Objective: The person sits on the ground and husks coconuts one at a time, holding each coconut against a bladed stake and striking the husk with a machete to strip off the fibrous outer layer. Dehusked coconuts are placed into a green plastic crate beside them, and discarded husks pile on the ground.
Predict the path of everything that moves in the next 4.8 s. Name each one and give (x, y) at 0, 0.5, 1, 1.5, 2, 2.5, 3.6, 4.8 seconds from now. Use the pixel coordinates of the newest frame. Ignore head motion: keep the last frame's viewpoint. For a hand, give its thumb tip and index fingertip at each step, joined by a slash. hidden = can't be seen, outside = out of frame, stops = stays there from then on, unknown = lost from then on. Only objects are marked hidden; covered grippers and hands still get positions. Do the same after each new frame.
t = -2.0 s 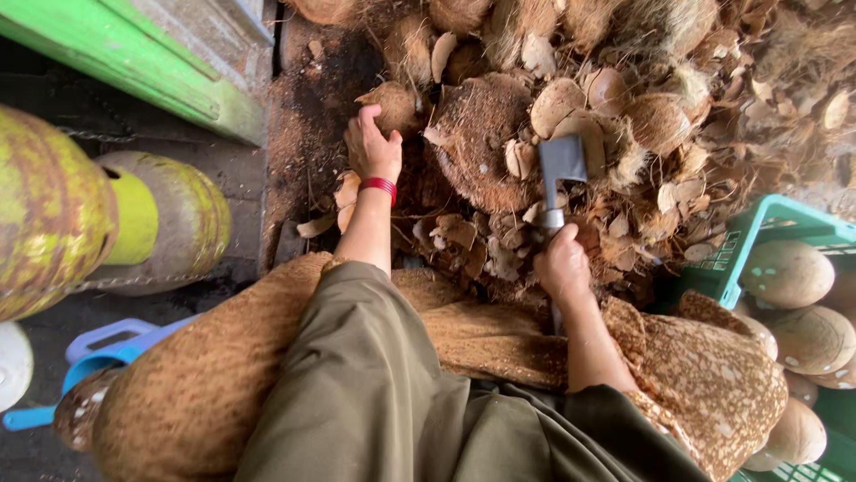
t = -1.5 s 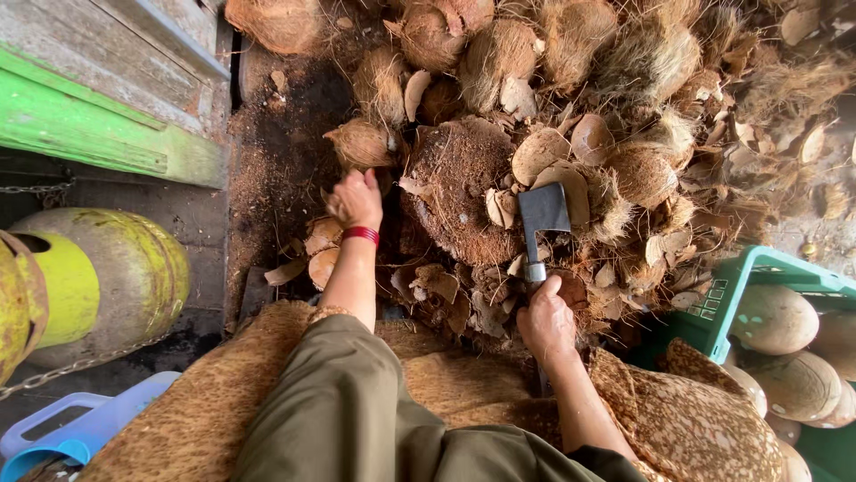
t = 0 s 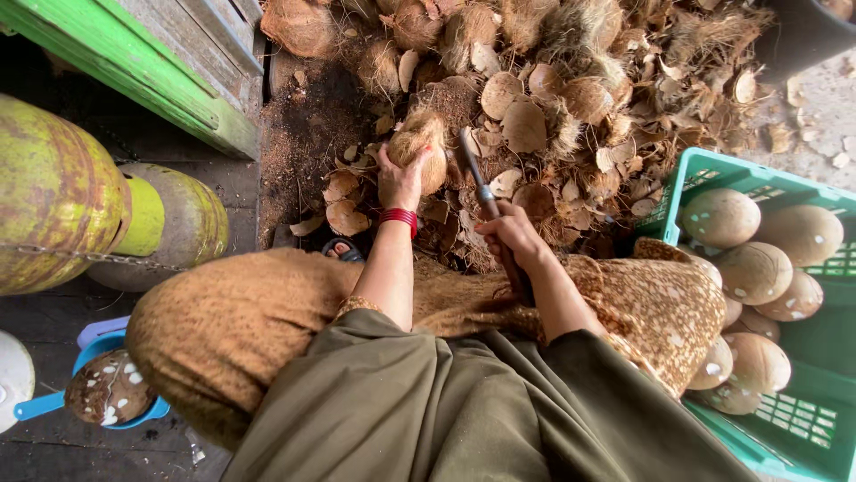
brown fibrous coconut: (419, 153) (449, 163) (443, 161) (430, 184) (409, 200) (435, 183) (435, 144) (407, 179)
wooden-handled machete: (487, 201) (628, 141) (590, 102) (516, 148) (466, 212) (487, 202) (507, 197) (506, 199)
left hand: (433, 157)/(398, 129) (469, 194)/(428, 138) (454, 194)/(426, 134) (443, 216)/(423, 154) (424, 213)/(428, 172) (448, 217)/(424, 154) (450, 143)/(399, 123) (436, 189)/(384, 141)
right hand: (478, 228)/(483, 218) (542, 183)/(544, 194) (528, 174)/(544, 182) (504, 205)/(509, 201) (465, 250)/(470, 246) (484, 240)/(486, 235) (507, 240)/(505, 232) (493, 217)/(495, 221)

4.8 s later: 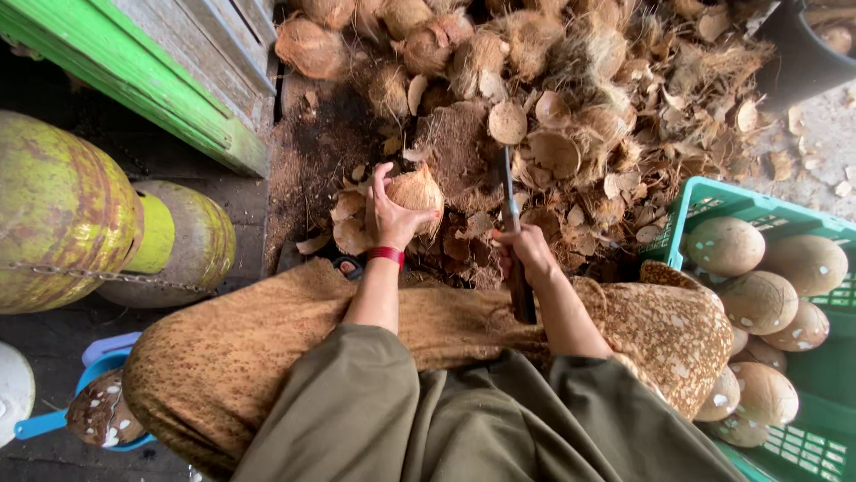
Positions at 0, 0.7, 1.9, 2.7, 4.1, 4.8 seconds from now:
brown fibrous coconut: (413, 198) (440, 187) (396, 172) (380, 168) (437, 184) (443, 184)
wooden-handled machete: (511, 218) (526, 202) (529, 232) stops
left hand: (441, 208)/(392, 160) (452, 212)/(439, 162) (409, 170)/(366, 152) (388, 164)/(352, 164) (462, 202)/(425, 153) (454, 214)/(424, 154)
right hand: (497, 237)/(499, 241) (481, 239)/(494, 236) (548, 275)/(548, 267) (490, 178)/(481, 176) (582, 181)/(596, 141) (572, 240)/(590, 208)

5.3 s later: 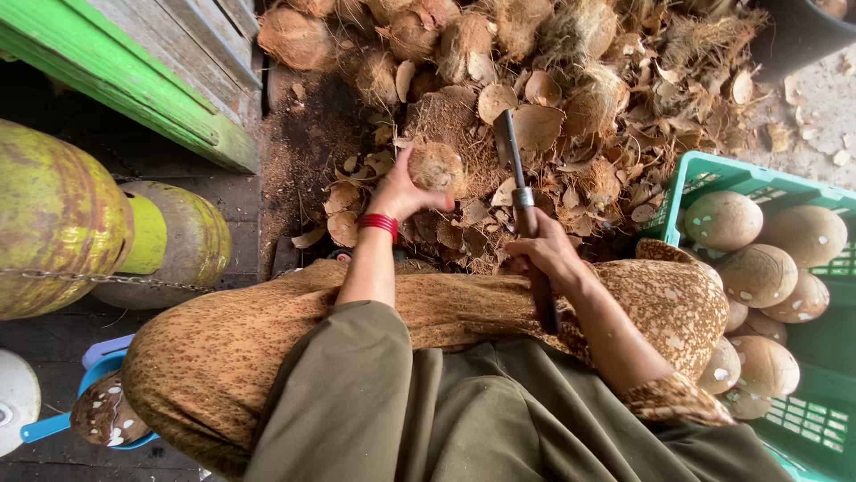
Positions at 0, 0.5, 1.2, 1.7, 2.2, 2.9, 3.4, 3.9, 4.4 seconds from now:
wooden-handled machete: (523, 197) (484, 210) (474, 209) (502, 188) (481, 202) (471, 215) (492, 196) (490, 193) (481, 204)
left hand: (450, 196)/(408, 142) (451, 202)/(416, 136) (443, 212)/(424, 145) (449, 207)/(419, 146) (447, 209)/(422, 148) (443, 207)/(421, 148) (444, 201)/(415, 145) (439, 208)/(411, 155) (447, 207)/(418, 155)
right hand: (511, 246)/(517, 231) (473, 248)/(483, 239) (474, 251)/(484, 248) (491, 242)/(502, 240) (477, 255)/(483, 253) (474, 257)/(474, 252) (480, 239)/(490, 237) (479, 238)/(488, 238) (471, 251)/(478, 245)

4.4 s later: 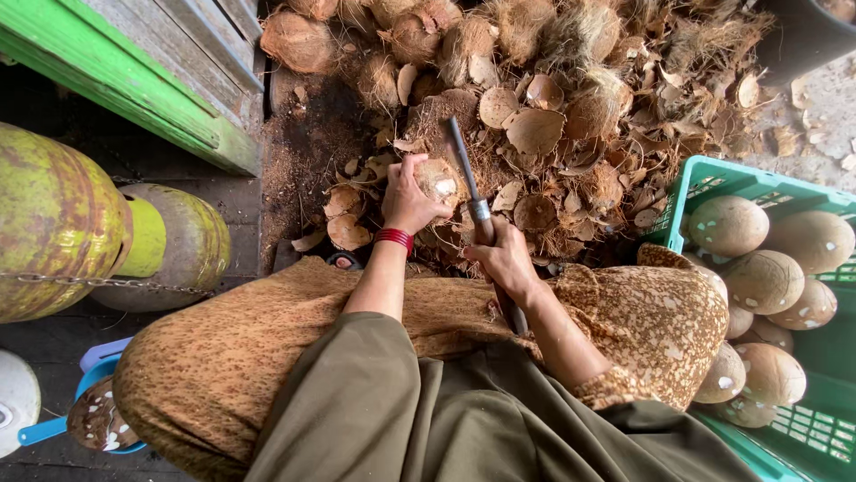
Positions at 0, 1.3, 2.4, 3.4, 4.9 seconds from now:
right hand: (472, 255)/(479, 249) (462, 256)/(472, 253) (475, 253)/(483, 248) (472, 249)/(479, 248) (477, 238)/(485, 235)

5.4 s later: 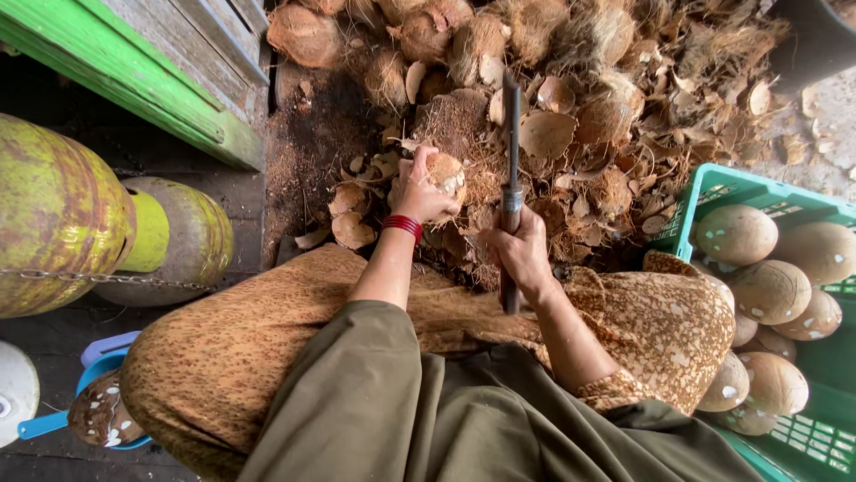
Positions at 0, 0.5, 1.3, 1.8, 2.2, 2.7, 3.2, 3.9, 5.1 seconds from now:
wooden-handled machete: (512, 198) (488, 208) (496, 214) (476, 208) (481, 208) (494, 205) (486, 222) (490, 211) (490, 214)
right hand: (490, 232)/(495, 230) (483, 250)/(487, 246) (472, 251)/(478, 249) (473, 235)/(477, 236) (469, 239)/(484, 241) (480, 240)/(487, 236) (477, 257)/(483, 254) (480, 252)/(489, 247) (481, 252)/(487, 246)

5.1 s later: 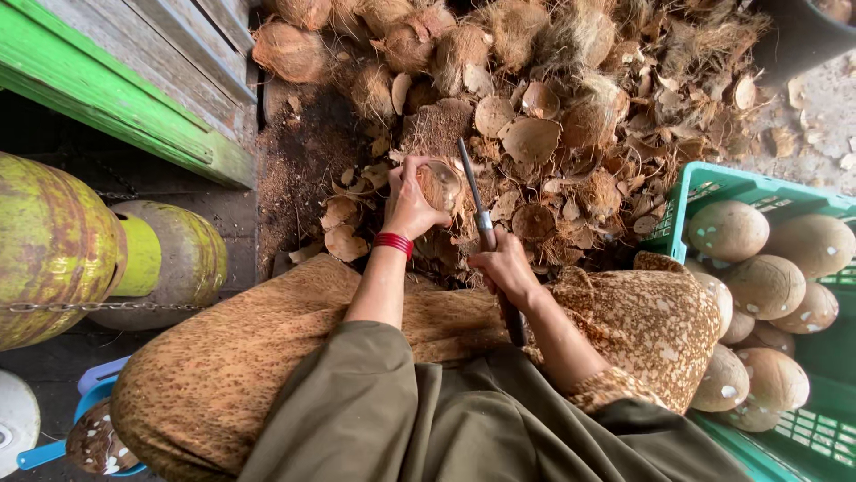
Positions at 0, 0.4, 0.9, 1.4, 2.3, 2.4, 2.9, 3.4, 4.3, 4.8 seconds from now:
left hand: (451, 220)/(423, 159) (446, 224)/(419, 167) (454, 217)/(428, 171) (455, 213)/(419, 172) (454, 218)/(420, 170) (455, 221)/(429, 170) (449, 222)/(417, 172) (448, 222)/(412, 175) (447, 218)/(419, 164) (447, 216)/(425, 159)

